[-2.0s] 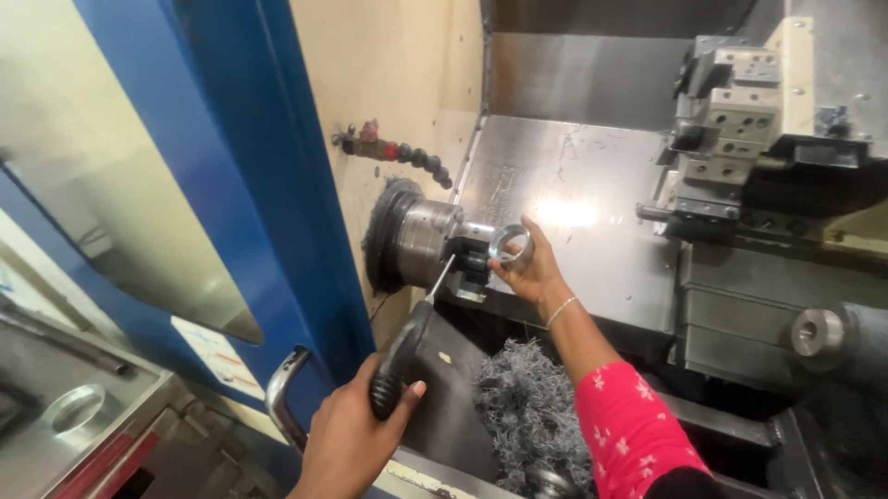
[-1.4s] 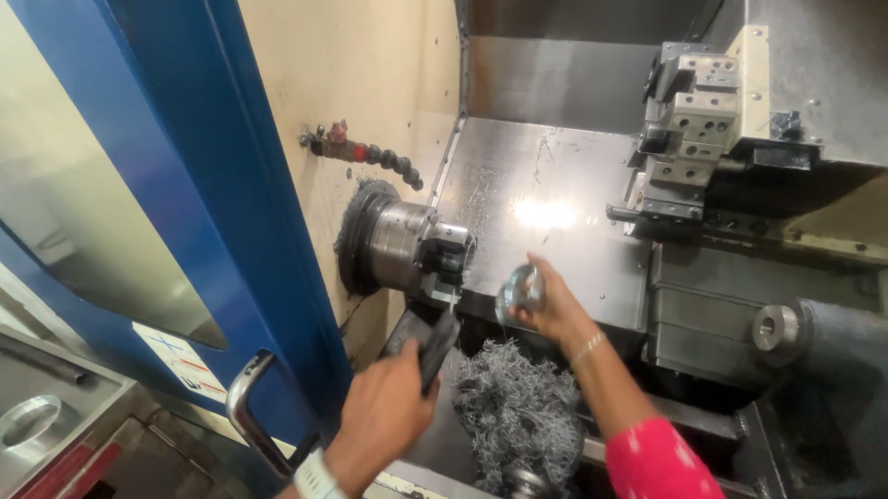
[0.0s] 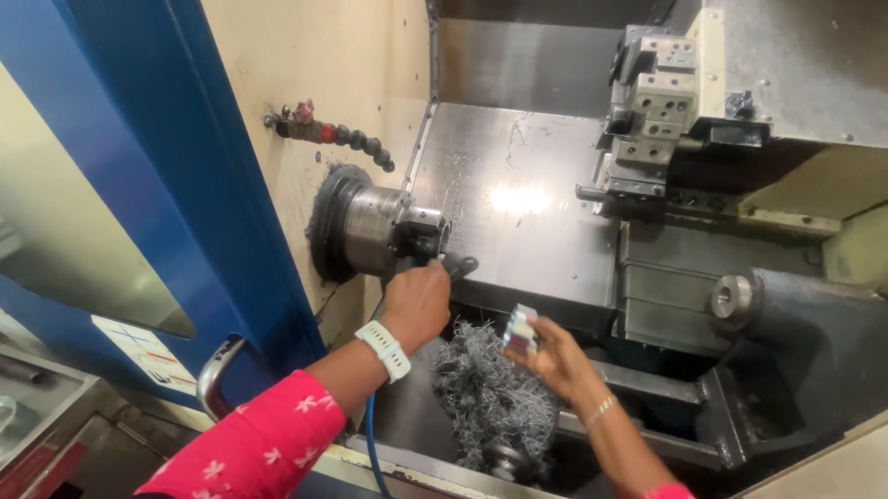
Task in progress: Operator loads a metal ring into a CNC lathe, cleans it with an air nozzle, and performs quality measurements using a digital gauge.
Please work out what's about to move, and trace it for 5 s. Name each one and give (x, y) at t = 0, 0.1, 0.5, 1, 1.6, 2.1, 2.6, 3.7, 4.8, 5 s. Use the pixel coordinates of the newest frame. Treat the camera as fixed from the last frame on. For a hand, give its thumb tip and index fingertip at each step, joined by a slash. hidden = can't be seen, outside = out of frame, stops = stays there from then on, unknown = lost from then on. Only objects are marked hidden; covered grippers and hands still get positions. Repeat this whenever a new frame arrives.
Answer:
black air blow gun: (447, 272) (448, 280) (417, 272) (354, 315) (240, 318) (238, 317) (248, 310) (372, 426) outside outside
blue sliding lathe door with window: (125, 201) (125, 201) (125, 201) (125, 201) (102, 243) (121, 247) (138, 251) (163, 229) outside outside
shiny metal ring: (522, 330) (508, 307) (459, 255) (455, 249) (445, 249) (446, 239) (448, 242) hidden hidden hidden
shiny metal ring: (443, 237) (443, 237) hidden hidden hidden hidden hidden outside outside outside
left hand: (432, 295)/(431, 282) (433, 303)/(433, 291) (427, 294)/(426, 285) (367, 342)/(357, 310) (280, 351)/(266, 305) (281, 353)/(263, 308) (289, 343)/(270, 295) (395, 459)/(383, 427) outside outside
right hand: (528, 316)/(515, 319) (515, 291)/(502, 296) (468, 232)/(461, 240) (459, 231)/(453, 241) (446, 240)/(448, 244) (444, 243)/(450, 246) (445, 241)/(449, 243) outside outside outside

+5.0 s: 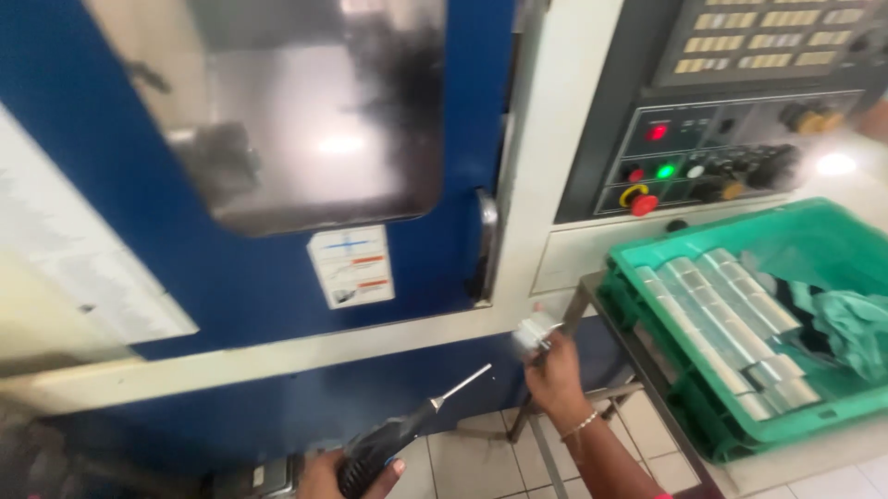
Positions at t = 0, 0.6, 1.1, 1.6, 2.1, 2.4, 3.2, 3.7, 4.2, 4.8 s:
black air blow gun: (383, 446) (414, 412) (403, 429) (397, 418) (395, 406) (394, 399) (384, 354) (390, 375) (389, 363) (357, 387)
shiny metal ring: (536, 334) (535, 338) (565, 348) (545, 348) (560, 351) (561, 363) (537, 335) (537, 328) (533, 327) (524, 335)
left hand: (398, 462)/(364, 457) (433, 441)/(413, 435) (421, 450)/(392, 447) (406, 439)/(394, 433) (399, 417)/(395, 411) (400, 413)/(394, 412) (393, 378)/(376, 373) (392, 384)/(376, 377) (389, 387)/(375, 379) (360, 404)/(354, 387)
right hand: (526, 329)/(527, 321) (540, 338)/(532, 332) (566, 334)/(550, 327) (554, 309)/(547, 326) (548, 319)/(542, 331) (542, 315)/(538, 333) (522, 293)/(517, 303) (520, 289)/(515, 290) (517, 285)/(513, 295) (505, 289)/(503, 306)

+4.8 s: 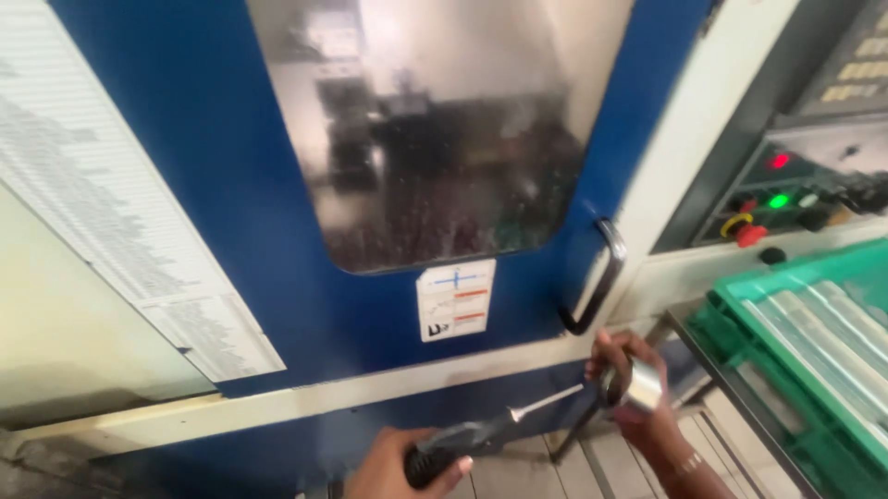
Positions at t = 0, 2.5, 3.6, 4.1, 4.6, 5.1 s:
shiny metal ring: (633, 387) outside outside outside outside outside
left hand: (467, 468)/(447, 441) outside outside outside outside outside

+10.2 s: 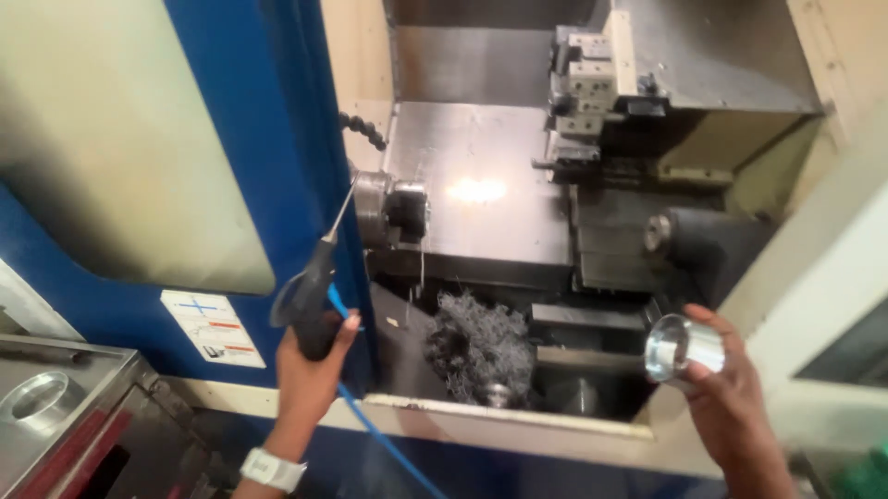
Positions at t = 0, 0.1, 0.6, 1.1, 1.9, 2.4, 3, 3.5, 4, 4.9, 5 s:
black air blow gun: (311, 297) (296, 297) (272, 309) (268, 324) (431, 268) (447, 230) (441, 237) (436, 235) (390, 266) (281, 270) (283, 272)
blue sliding lathe door with window: (173, 187) (164, 181) (223, 170) stops
shiny metal ring: (683, 349) (661, 329) (532, 271) (440, 211) (482, 238) (569, 347) (563, 347) (500, 288) (438, 216) (428, 223) (428, 225)
left hand: (356, 320)/(343, 319) (340, 318)/(325, 319) (321, 322)/(313, 313) (317, 336)/(301, 323) (437, 299)/(408, 282) (433, 253)/(426, 246) (424, 260)/(421, 252) (425, 265)/(419, 256) (392, 292)/(375, 269) (319, 292)/(298, 262) (319, 291)/(299, 262)
right hand: (700, 362)/(695, 315) (666, 340)/(661, 295) (531, 269)/(516, 258) (443, 191)/(429, 202) (486, 212)/(474, 224) (581, 326)/(561, 338) (578, 323)/(557, 336) (505, 278)/(496, 287) (442, 201)/(441, 211) (425, 213)/(426, 217) (424, 213)/(425, 218)

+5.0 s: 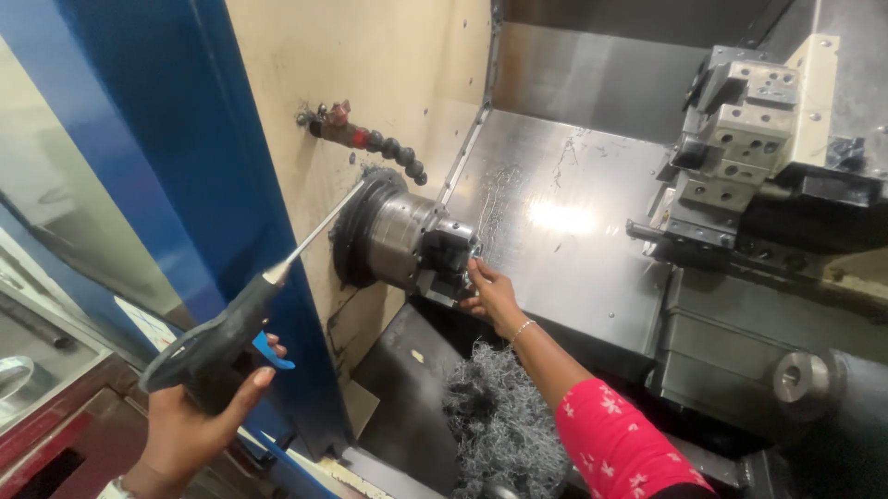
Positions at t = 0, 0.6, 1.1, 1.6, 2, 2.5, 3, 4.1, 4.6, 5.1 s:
black air blow gun: (219, 347) (213, 350) (213, 359) (205, 348) (257, 314) (259, 363) (242, 383) outside outside outside
blue sliding lathe door with window: (125, 208) (125, 208) (125, 208) (125, 208) (89, 216) outside outside outside stops
shiny metal ring: hidden hidden hidden hidden hidden (450, 292) (491, 425) outside outside outside
shiny metal ring: (472, 273) (468, 267) (467, 272) (467, 267) (471, 250) hidden hidden hidden hidden hidden
left hand: (268, 375)/(258, 327) (267, 377)/(254, 330) (270, 383)/(258, 334) (263, 376)/(252, 332) (291, 354)/(287, 324) (281, 400)/(272, 359) (261, 425)/(263, 379) outside outside outside
right hand: (468, 260)/(472, 262) (467, 261)/(472, 262) (467, 262)/(475, 262) (464, 260)/(471, 259) (473, 251)/(466, 259) (473, 264)/(464, 277) (513, 431)/(522, 419) outside outside outside

